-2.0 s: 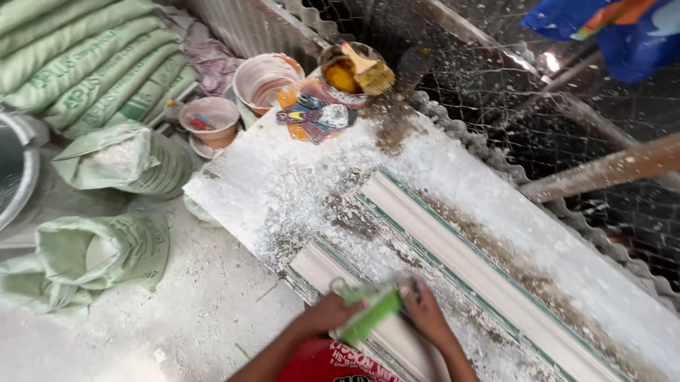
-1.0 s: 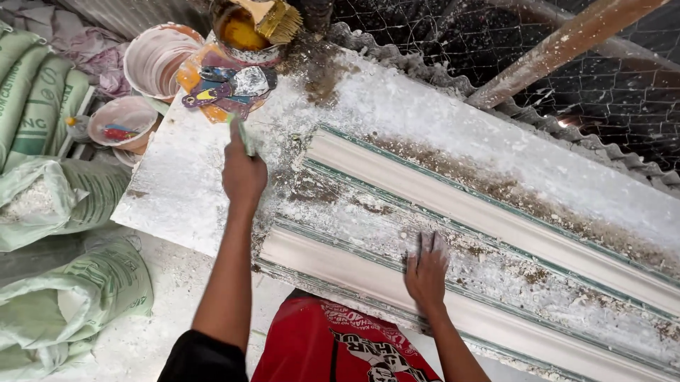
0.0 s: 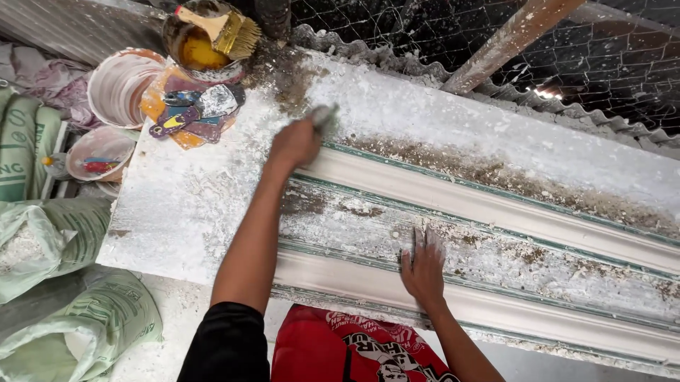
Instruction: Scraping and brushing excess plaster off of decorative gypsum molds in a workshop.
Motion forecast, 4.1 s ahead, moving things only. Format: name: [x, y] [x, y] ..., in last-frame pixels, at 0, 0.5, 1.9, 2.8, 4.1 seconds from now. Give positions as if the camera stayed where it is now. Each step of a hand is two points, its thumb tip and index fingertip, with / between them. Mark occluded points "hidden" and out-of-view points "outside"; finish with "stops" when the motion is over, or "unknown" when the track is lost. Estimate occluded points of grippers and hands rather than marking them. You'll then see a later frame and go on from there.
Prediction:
green hand brush: [321, 120] [373, 149] [247, 120] [394, 223] [205, 205]
left hand: [314, 131]/[318, 106] [375, 143]/[365, 109] [280, 119]/[255, 119] [364, 217]/[360, 202] [206, 224]/[201, 195]
right hand: [404, 251]/[417, 227] [403, 251]/[417, 228] [405, 253]/[419, 230] [414, 257]/[425, 236] [410, 267]/[409, 252]

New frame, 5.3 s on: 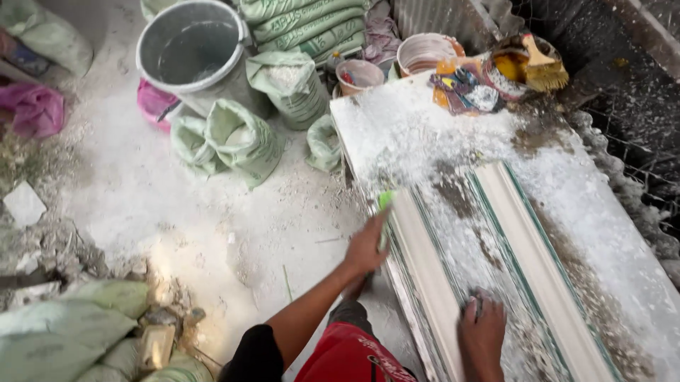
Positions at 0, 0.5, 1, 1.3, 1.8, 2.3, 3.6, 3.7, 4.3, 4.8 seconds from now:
green hand brush: [384, 218] [401, 277] outside [376, 217] [393, 247] outside outside outside [467, 238] [512, 248]
left hand: [387, 242]/[383, 207] [396, 289]/[408, 265] outside/[433, 376] [380, 238]/[369, 211] [384, 256]/[380, 218] outside outside/[521, 378] outside [461, 249]/[475, 230] [500, 244]/[493, 221]
right hand: [471, 305]/[476, 294] outside outside outside outside outside outside outside outside outside

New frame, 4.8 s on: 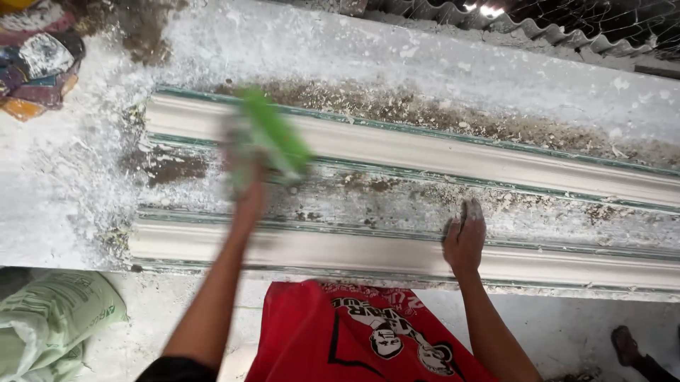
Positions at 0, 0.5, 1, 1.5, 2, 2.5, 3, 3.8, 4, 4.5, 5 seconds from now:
green hand brush: [267, 141] [416, 246] [162, 138] [202, 65] [420, 139] [321, 61] [273, 41] [382, 30] [236, 105] [459, 128] [460, 195]
left hand: [251, 157]/[233, 141] [408, 231]/[405, 199] [179, 140]/[141, 115] [192, 64]/[163, 47] [406, 109]/[404, 102] [332, 75]/[302, 44] [273, 22]/[272, 29] [386, 55]/[389, 20] [223, 81]/[199, 73] [449, 116]/[436, 94] [458, 198]/[448, 167]
right hand: [457, 219]/[467, 201] [454, 222]/[463, 205] [452, 220]/[462, 201] [448, 221]/[462, 204] [446, 223]/[459, 205] [445, 224]/[460, 206] [444, 223]/[459, 205] [441, 226]/[459, 207] [438, 224]/[459, 206] [490, 235]/[498, 216] [530, 232]/[548, 213]

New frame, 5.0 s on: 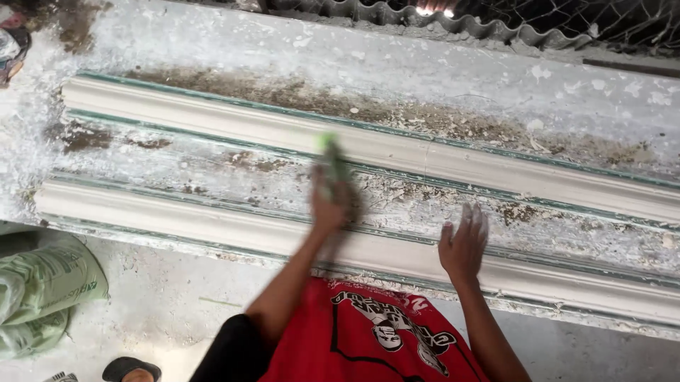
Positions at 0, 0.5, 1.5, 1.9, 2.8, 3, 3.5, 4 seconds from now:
green hand brush: [335, 175] [146, 143] [333, 206] [240, 188] [231, 335] [249, 319] [238, 309] [208, 290]
left hand: [329, 177]/[321, 148] [162, 152]/[146, 139] [335, 212]/[331, 202] [239, 191]/[214, 168] [225, 342]/[194, 340] [240, 330]/[210, 330] [228, 317]/[202, 314] [203, 299]/[176, 295]
right hand: [447, 226]/[466, 206] [453, 226]/[470, 206] [460, 225]/[471, 207] [464, 223]/[474, 207] [316, 204]/[321, 199] [287, 204]/[292, 199] [227, 200]/[233, 197] [267, 175]/[271, 180]

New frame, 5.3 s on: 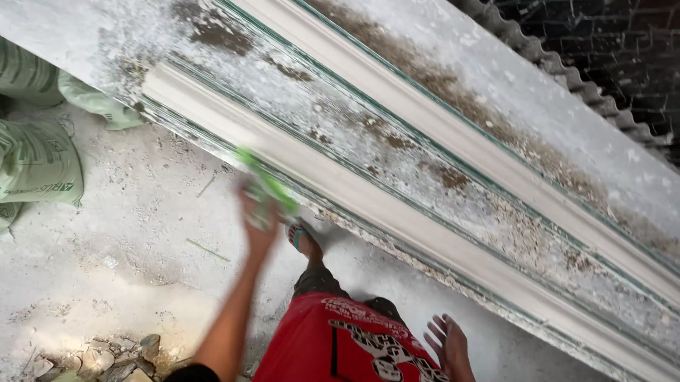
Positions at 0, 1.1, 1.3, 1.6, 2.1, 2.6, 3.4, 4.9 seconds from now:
green hand brush: [263, 188] [543, 331] [492, 305] [471, 269] [415, 257] [487, 286] [463, 284] [452, 231]
left hand: [270, 202]/[255, 187] [537, 334]/[545, 300] [493, 302]/[494, 267] [475, 261]/[473, 244] [419, 261]/[421, 260] [477, 279]/[479, 279] [466, 280]/[465, 288] [452, 231]/[468, 214]
right hand: [451, 321]/[444, 317] [485, 339]/[479, 326] [476, 328]/[465, 323] [449, 311]/[444, 306] [455, 316]/[452, 304] [457, 311]/[453, 304] [449, 307]/[444, 298] [447, 296]/[439, 294]

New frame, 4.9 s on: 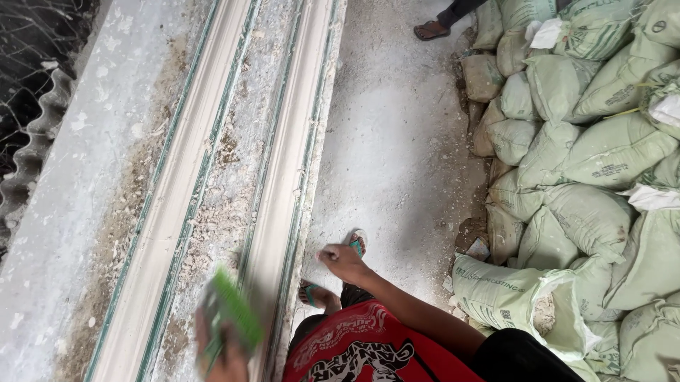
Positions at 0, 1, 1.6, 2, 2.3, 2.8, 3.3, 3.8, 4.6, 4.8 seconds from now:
green hand brush: [231, 314] [253, 162] [305, 135] [294, 172] [232, 314] [249, 238] [289, 77] [268, 189] [220, 284] [242, 184]
left hand: [230, 319]/[208, 297] [246, 159]/[230, 139] [327, 151]/[313, 121] [301, 189]/[292, 164] [237, 321]/[225, 301] [261, 241]/[249, 224] [279, 73]/[268, 58] [260, 196]/[242, 183] [224, 296]/[203, 284] [236, 188]/[217, 172]
right hand: [320, 255]/[322, 253] [311, 226]/[321, 182] [349, 220]/[348, 203] [370, 233]/[369, 220] [351, 242]/[348, 233] [334, 225]/[329, 218] [329, 162]/[325, 155] [303, 169]/[300, 137] [299, 181]/[303, 135] [300, 183]/[302, 137]

